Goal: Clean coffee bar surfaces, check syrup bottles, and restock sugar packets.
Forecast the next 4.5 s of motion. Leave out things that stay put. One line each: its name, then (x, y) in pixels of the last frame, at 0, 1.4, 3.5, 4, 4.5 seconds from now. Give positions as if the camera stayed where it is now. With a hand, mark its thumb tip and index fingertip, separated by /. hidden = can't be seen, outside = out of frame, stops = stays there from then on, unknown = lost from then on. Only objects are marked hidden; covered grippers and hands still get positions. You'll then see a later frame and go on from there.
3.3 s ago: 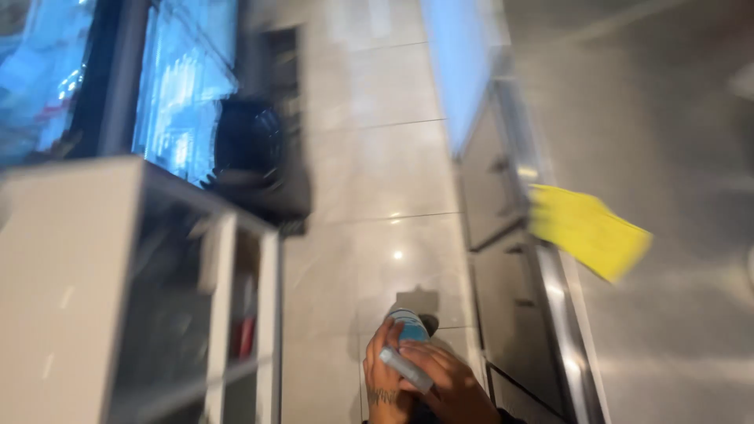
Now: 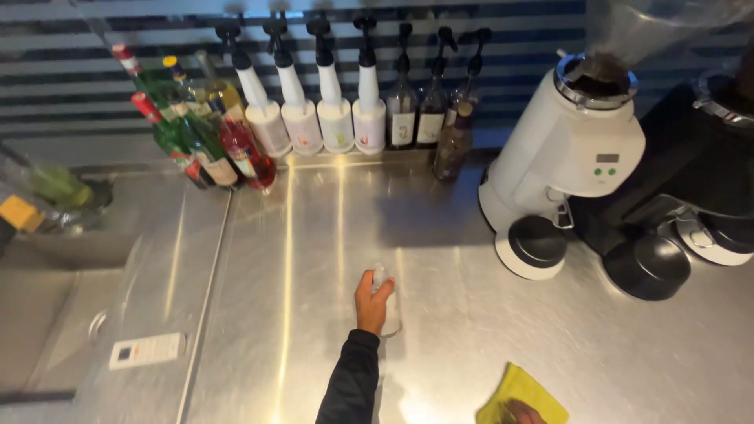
white spray bottle: (386, 304) outside (158, 297) (228, 290) (318, 409)
yellow cleaning cloth: hidden outside (503, 363) stops
left hand: (393, 283)/(383, 273) outside/(427, 422) (155, 262)/(150, 261) (241, 269)/(242, 264) (348, 407)/(345, 391)

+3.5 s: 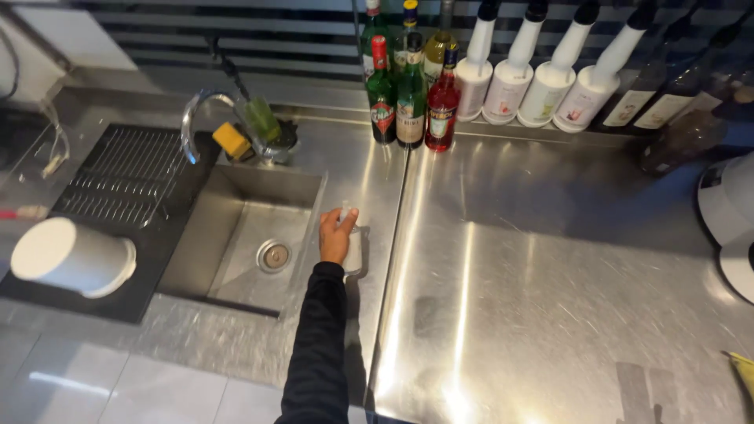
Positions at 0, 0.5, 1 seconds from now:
white spray bottle: (350, 245) (419, 252) (516, 390)
left hand: (354, 212)/(343, 210) (439, 234)/(430, 228) (554, 397)/(543, 379)

